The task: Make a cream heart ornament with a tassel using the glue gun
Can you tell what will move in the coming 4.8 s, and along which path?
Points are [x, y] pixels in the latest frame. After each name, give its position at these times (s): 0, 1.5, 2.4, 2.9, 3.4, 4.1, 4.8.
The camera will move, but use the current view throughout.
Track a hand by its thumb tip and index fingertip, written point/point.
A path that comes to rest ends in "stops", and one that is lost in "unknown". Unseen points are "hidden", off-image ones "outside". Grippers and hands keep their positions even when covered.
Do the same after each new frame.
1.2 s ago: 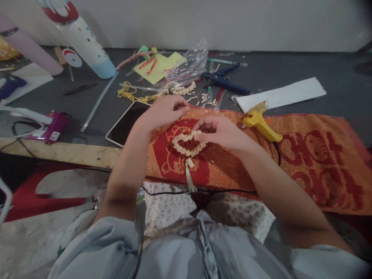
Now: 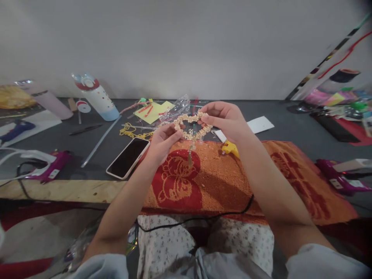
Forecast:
cream heart ornament with tassel: [193, 127] [191, 124] [189, 121] [182, 115] [188, 122] [196, 126] [199, 131]
left hand: [183, 131]/[180, 129] [185, 138]/[181, 129] [183, 133]/[178, 127] [173, 127]/[169, 125] [178, 130]/[173, 127] [184, 134]/[181, 131] [191, 139]/[185, 136]
right hand: [199, 117]/[201, 114] [193, 129]/[195, 134] [196, 133]/[198, 135] [206, 131]/[210, 133] [212, 121]/[212, 130] [206, 132]/[203, 122] [217, 122]/[213, 125]

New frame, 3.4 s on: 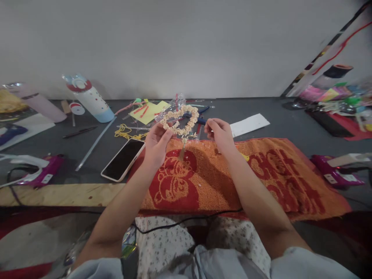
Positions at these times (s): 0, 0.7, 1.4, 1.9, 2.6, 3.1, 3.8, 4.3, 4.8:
cream heart ornament with tassel: [181, 122] [190, 126] [192, 131] [192, 135] [193, 136] [193, 133] [193, 135] [193, 138] [193, 133]
left hand: [172, 130]/[167, 128] [178, 134]/[175, 131] [185, 139]/[179, 136] [189, 144]/[184, 137] [188, 144]/[186, 140] [188, 142]/[183, 138] [186, 143]/[185, 139] [187, 146]/[187, 140] [186, 142]/[184, 139]
right hand: [207, 120]/[207, 130] [200, 132]/[198, 121] [210, 122]/[207, 124] [199, 129]/[197, 132] [205, 125]/[200, 127] [241, 103]/[239, 107] [203, 129]/[201, 129] [202, 130]/[199, 136] [247, 93]/[245, 96]

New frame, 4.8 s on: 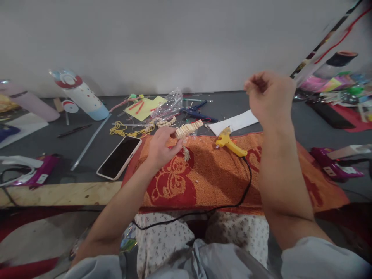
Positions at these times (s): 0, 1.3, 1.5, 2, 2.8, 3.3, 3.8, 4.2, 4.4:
cream heart ornament with tassel: [188, 129] [186, 133] [188, 134] [186, 129] [176, 120] [174, 119] [170, 116] [174, 118] [173, 117]
left hand: [181, 139]/[179, 135] [180, 141]/[180, 134] [181, 142]/[181, 136] [180, 136]/[176, 131] [166, 126]/[163, 125] [161, 125]/[160, 123] [161, 126]/[158, 123] [170, 131]/[163, 125] [168, 130]/[163, 124]
right hand: [244, 84]/[242, 88] [193, 124]/[191, 130] [195, 124]/[196, 131] [209, 98]/[209, 103] [211, 100]/[213, 105] [192, 110]/[197, 110] [187, 109]/[189, 111] [191, 110]/[190, 112] [192, 108]/[193, 111]

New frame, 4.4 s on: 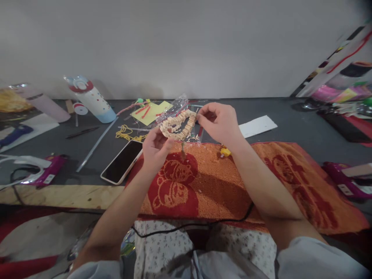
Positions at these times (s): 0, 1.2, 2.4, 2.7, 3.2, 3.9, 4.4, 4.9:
left hand: [173, 139]/[168, 131] [164, 131]/[162, 130] stops
right hand: [199, 117]/[199, 120] [202, 127]/[202, 120] [189, 132]/[183, 137] [191, 130]/[186, 137] [201, 122]/[200, 127] [200, 121]/[205, 121] [192, 128]/[193, 129] [199, 116]/[202, 120]

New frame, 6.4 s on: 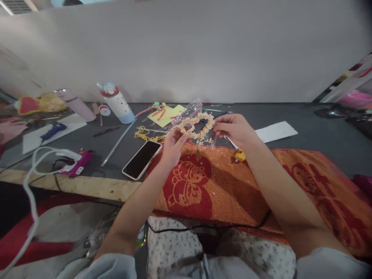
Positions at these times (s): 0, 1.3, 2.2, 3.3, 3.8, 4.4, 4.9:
left hand: [190, 134]/[184, 132] [192, 135]/[191, 137] [196, 141]/[194, 137] [189, 137]/[185, 132] [191, 139]/[187, 134] stops
right hand: [212, 128]/[214, 126] [206, 127]/[209, 128] [199, 131]/[198, 132] [217, 113]/[217, 120] [201, 132]/[202, 134] [200, 132]/[205, 138] [198, 127]/[201, 130]

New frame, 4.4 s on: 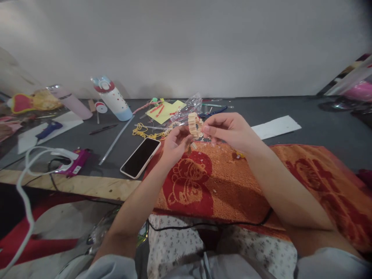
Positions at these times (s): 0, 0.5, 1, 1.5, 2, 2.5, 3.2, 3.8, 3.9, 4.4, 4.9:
cream heart ornament with tassel: [196, 126] [196, 126] [194, 124] [191, 122] [188, 120] [187, 119] [183, 117] [183, 118] [183, 118] [185, 119] [186, 120]
left hand: [193, 136]/[191, 131] [191, 135]/[189, 130] [185, 132]/[181, 129] [186, 134]/[182, 129] [181, 130]/[176, 127] [184, 132]/[178, 127] [179, 128]/[173, 126] [178, 128]/[174, 127] [178, 129]/[173, 127] stops
right hand: [199, 128]/[205, 134] [198, 123]/[201, 126] [208, 120]/[207, 122] [200, 130]/[196, 135] [205, 136]/[207, 138] [188, 137]/[192, 137] [227, 102]/[231, 108] [278, 78]/[273, 89] [266, 80]/[264, 93] [223, 126]/[222, 121] [221, 127]/[223, 128]

